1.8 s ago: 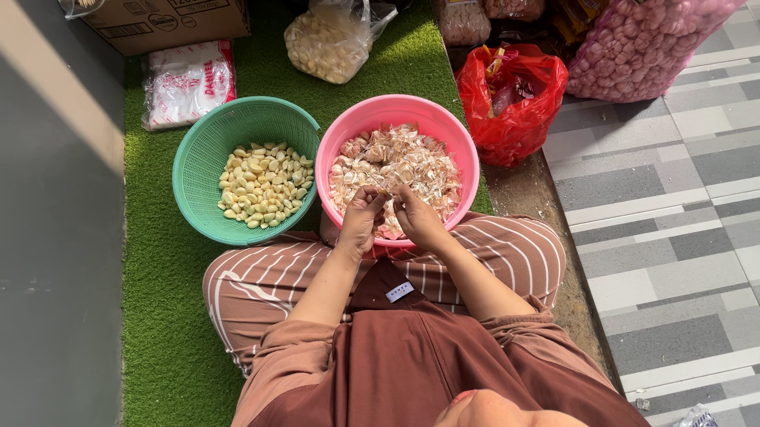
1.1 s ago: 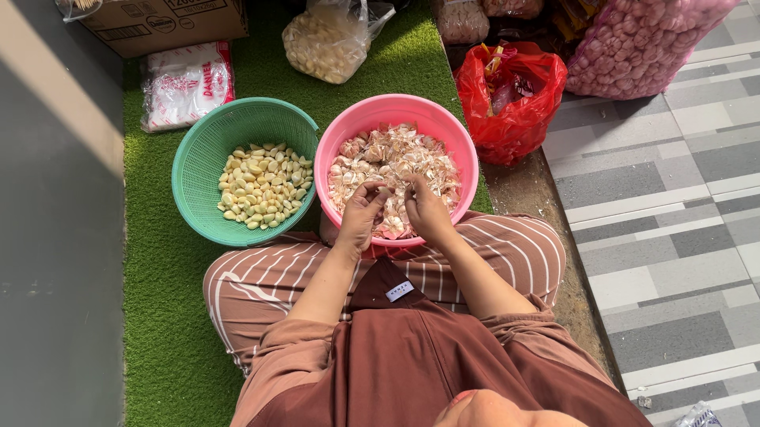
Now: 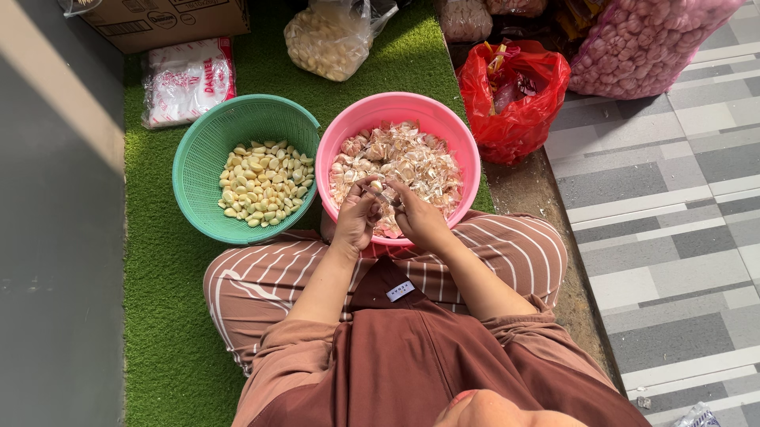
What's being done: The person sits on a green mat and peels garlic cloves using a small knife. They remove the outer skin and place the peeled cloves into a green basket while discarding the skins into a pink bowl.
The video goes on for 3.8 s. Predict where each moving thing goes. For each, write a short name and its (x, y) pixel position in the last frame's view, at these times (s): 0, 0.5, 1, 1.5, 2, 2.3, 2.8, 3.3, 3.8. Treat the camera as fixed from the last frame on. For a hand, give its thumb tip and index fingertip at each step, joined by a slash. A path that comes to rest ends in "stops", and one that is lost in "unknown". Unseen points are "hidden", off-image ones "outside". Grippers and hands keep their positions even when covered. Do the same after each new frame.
small knife: (393, 203) (386, 199) (404, 189) (391, 193) (395, 198) (388, 197) (418, 189) (400, 198) (408, 188)
garlic clove: (376, 186) (373, 188) (385, 190) (379, 190) (380, 186) (374, 193) (378, 193) (384, 195) (390, 194)
left hand: (376, 190)/(375, 177) (377, 192)/(376, 182) (387, 196)/(386, 185) (386, 193)/(384, 188) (380, 192)/(378, 180) (380, 195)/(378, 185) (380, 195)/(382, 184) (381, 195)/(380, 187) (391, 200)/(393, 193)
right hand: (400, 214)/(393, 181) (396, 209)/(389, 190) (410, 203)/(402, 176) (400, 204)/(396, 188) (404, 212)/(396, 187) (399, 207)/(393, 193) (414, 192)/(414, 180) (390, 208)/(395, 186) (398, 197)/(396, 195)

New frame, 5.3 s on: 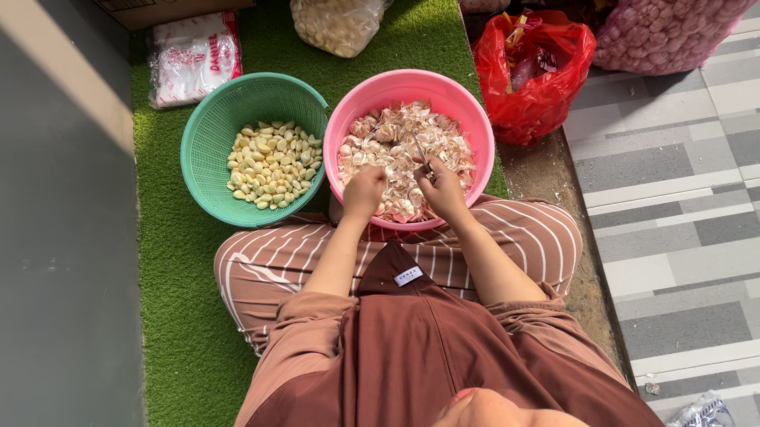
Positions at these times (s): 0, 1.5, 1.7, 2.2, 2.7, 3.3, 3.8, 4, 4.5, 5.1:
small knife: (427, 167) (400, 179) (397, 179) (404, 177) (421, 174) (432, 175) (412, 180) (400, 182) stops
left hand: (380, 178)/(385, 180) (397, 183)/(392, 183) (395, 184)/(391, 182) (398, 179)/(393, 171) (395, 183)/(391, 172) (391, 180)/(387, 176) (390, 177)/(393, 177) stops
right hand: (416, 173)/(415, 160) (407, 193)/(405, 173) (406, 195)/(405, 174) (409, 191)/(414, 182) (407, 183)/(409, 175) (413, 180)/(412, 176) (407, 190)/(404, 170) (409, 197)/(405, 174) (410, 192)/(411, 177) (408, 196)/(411, 180)

